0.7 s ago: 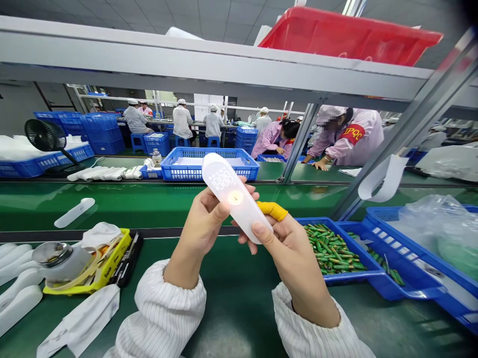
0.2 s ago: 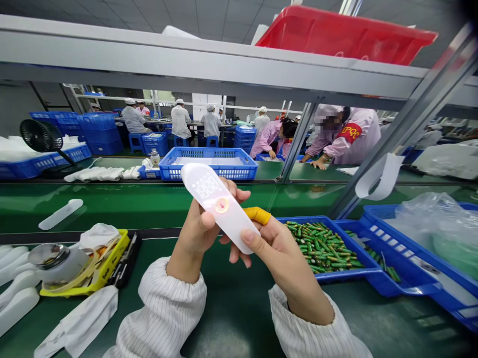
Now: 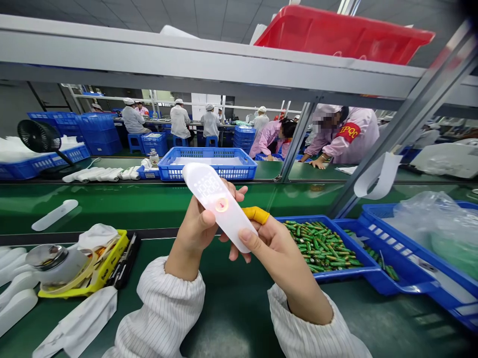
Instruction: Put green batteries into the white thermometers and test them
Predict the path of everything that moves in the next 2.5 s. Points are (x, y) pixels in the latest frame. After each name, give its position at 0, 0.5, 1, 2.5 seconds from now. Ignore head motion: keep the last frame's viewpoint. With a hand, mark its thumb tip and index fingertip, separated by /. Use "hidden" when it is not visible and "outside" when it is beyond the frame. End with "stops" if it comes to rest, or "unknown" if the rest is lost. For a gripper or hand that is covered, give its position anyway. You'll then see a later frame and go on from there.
white thermometer: (221, 207) (231, 197) (236, 204) (224, 195)
left hand: (203, 216)/(231, 195) (217, 197)/(234, 177) (223, 193)/(234, 161) (220, 198)/(221, 156)
right hand: (238, 225)/(228, 218) (244, 221)/(247, 206) (248, 239)/(260, 214) (239, 250)/(253, 218)

